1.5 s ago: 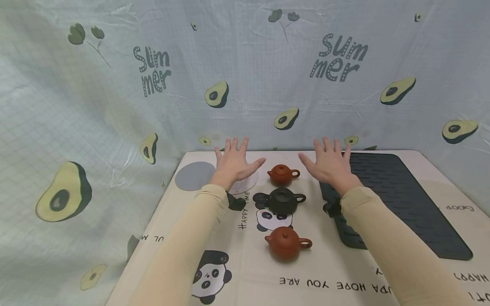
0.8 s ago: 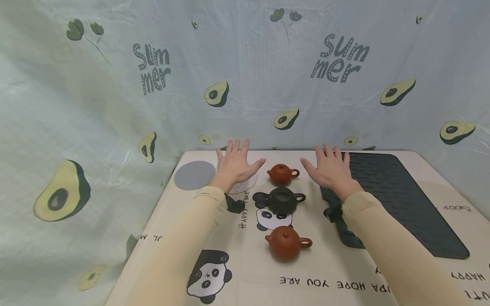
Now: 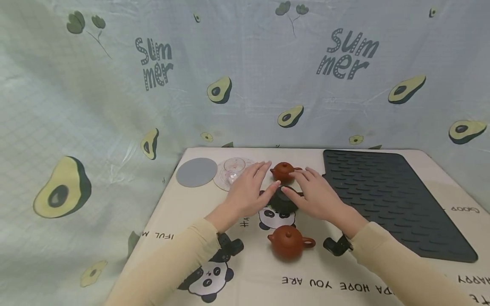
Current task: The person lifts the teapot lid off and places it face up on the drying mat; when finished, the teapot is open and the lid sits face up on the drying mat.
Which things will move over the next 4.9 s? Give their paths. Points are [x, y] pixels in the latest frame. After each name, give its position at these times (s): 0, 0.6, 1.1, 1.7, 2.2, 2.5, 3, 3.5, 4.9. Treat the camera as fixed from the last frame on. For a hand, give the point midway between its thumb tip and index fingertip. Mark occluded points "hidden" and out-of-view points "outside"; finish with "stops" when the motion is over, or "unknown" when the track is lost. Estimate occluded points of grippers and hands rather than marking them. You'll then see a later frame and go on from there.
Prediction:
reddish-brown clay teapot lid: [288, 235] [288, 235] [288, 235] [286, 236] [286, 236] [287, 235] [287, 236] [288, 231] [305, 213]
left hand: [270, 173] [266, 211] [265, 231] [267, 237] stops
right hand: [285, 183] [287, 222] [285, 226] [281, 234] [281, 236] [281, 236] [283, 234] [288, 227] [305, 206]

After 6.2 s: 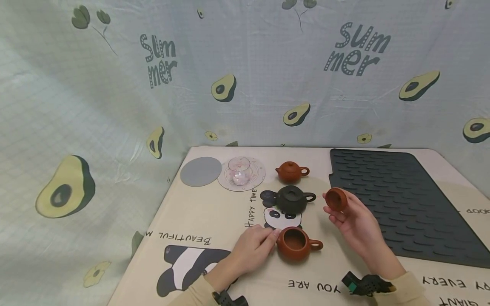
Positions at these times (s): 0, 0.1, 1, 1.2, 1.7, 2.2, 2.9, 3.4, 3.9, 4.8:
reddish-brown clay teapot lid: [336, 200] [338, 199] [346, 192] [350, 191] [355, 190] [365, 190] [380, 192] [394, 190] [400, 189] [414, 192]
right hand: [336, 193] [339, 192] [349, 188] [354, 187] [358, 187] [355, 189] [371, 189] [385, 186] [392, 185] [409, 189]

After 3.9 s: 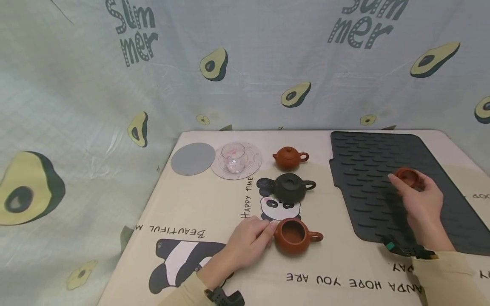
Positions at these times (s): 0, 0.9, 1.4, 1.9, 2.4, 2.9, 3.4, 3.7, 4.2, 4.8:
reddish-brown clay teapot lid: [407, 178] [419, 179] [441, 177] [450, 179] [448, 180] [438, 174] stops
left hand: [268, 233] [267, 233] [268, 233] [268, 232] [268, 233] [269, 233] [269, 234] [269, 234] [268, 232] [262, 216]
right hand: [398, 173] [415, 177] [434, 173] [451, 179] [448, 178] [448, 180] [449, 182] [448, 181] [453, 180] [440, 165]

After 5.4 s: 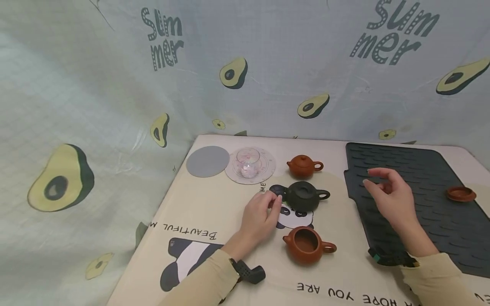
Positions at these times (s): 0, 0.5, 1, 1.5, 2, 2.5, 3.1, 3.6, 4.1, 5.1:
black teapot lid: [303, 191] [303, 191] [303, 191] [303, 191] [303, 191] [303, 193] [303, 193] [303, 193] [304, 192] [309, 181]
left hand: [276, 202] [276, 193] [279, 188] [280, 190] stops
right hand: [365, 177] [340, 177] [333, 168] [322, 162] [305, 184] [303, 187] [301, 190] [301, 191] [302, 191] [307, 179]

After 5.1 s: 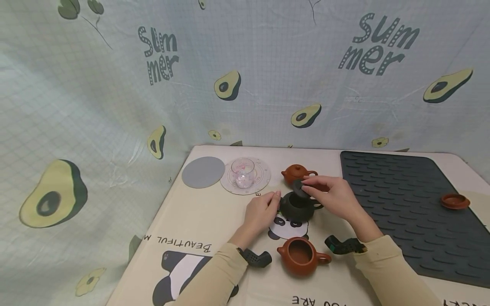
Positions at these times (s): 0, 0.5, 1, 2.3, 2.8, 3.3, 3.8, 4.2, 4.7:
black teapot lid: [301, 189] [305, 182] [308, 181] [319, 175] [323, 172] [325, 172] [327, 171] [329, 170] [336, 168]
right hand: [300, 187] [306, 180] [307, 177] [316, 164] [321, 163] [325, 161] [327, 159] [330, 158] [337, 158]

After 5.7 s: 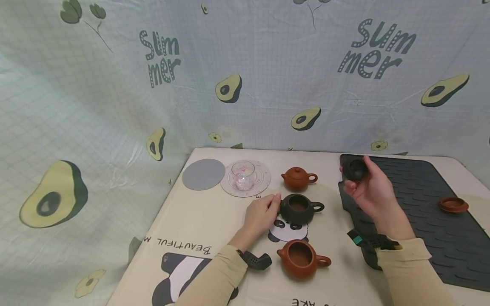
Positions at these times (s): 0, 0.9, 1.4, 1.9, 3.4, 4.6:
black teapot lid: [354, 168] [369, 171] [375, 174] [380, 173] [401, 185] [420, 196]
right hand: [354, 158] [371, 157] [373, 161] [362, 173] [393, 179] [419, 192]

